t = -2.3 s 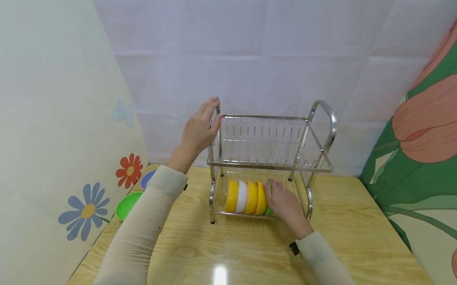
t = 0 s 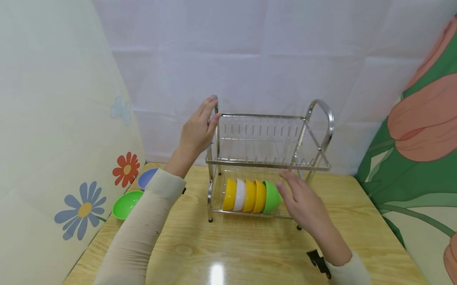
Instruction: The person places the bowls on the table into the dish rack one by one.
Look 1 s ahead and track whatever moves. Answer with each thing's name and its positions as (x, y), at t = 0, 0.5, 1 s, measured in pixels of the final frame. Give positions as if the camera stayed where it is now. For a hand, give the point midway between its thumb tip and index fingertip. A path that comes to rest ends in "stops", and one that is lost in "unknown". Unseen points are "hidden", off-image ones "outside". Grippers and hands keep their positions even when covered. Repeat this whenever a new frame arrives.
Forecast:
right hand: (281, 179) (297, 180) (327, 146)

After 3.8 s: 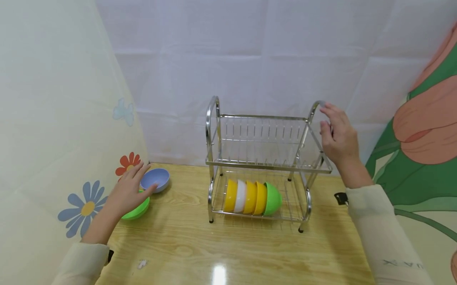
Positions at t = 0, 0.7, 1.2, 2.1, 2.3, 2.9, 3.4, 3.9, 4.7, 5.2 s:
left hand: (153, 177) (139, 191) (136, 199) (134, 207) (134, 207) (133, 208) (133, 208) (134, 208) (133, 208) (137, 205)

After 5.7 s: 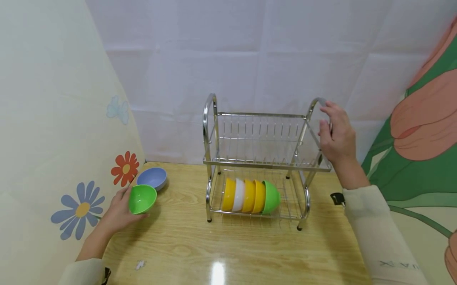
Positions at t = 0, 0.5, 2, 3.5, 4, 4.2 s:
green plastic bowl: (142, 199) (147, 198) (166, 196) (184, 199) (191, 202) (195, 201)
left hand: (139, 202) (144, 201) (162, 198) (184, 202) (190, 204) (194, 204)

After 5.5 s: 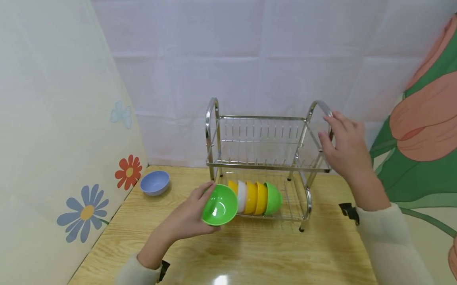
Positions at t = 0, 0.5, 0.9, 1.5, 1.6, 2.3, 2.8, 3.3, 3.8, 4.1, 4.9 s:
green plastic bowl: (220, 205) (227, 205) (233, 205) (240, 207) (241, 207) (247, 207) (251, 206) (254, 206) (256, 210) (257, 212) (273, 207)
left hand: (219, 208) (226, 207) (231, 207) (239, 210) (241, 210) (248, 209) (252, 209) (255, 209) (258, 213) (257, 214) (240, 201)
right hand: (326, 124) (315, 160) (291, 179) (269, 192) (267, 193) (262, 193) (261, 193) (262, 192) (264, 194) (265, 195) (280, 191)

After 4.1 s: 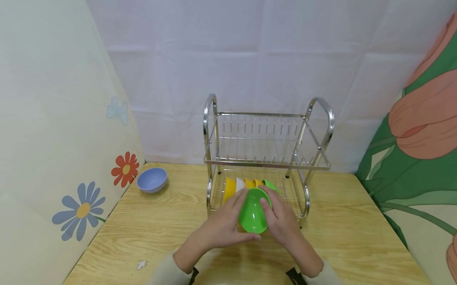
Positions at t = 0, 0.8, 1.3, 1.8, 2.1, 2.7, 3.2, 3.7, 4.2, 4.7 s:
green plastic bowl: (255, 211) (271, 205) (281, 203) (287, 202) (289, 201) (290, 200) (288, 200) (285, 199) (283, 198) (280, 198)
left hand: (255, 213) (238, 199) (223, 192) (210, 181) (204, 171) (200, 154) (207, 132) (216, 120) (218, 111) (221, 103)
right hand: (263, 193) (278, 189) (286, 186) (292, 185) (294, 183) (293, 183) (290, 182) (286, 184) (283, 183) (281, 182)

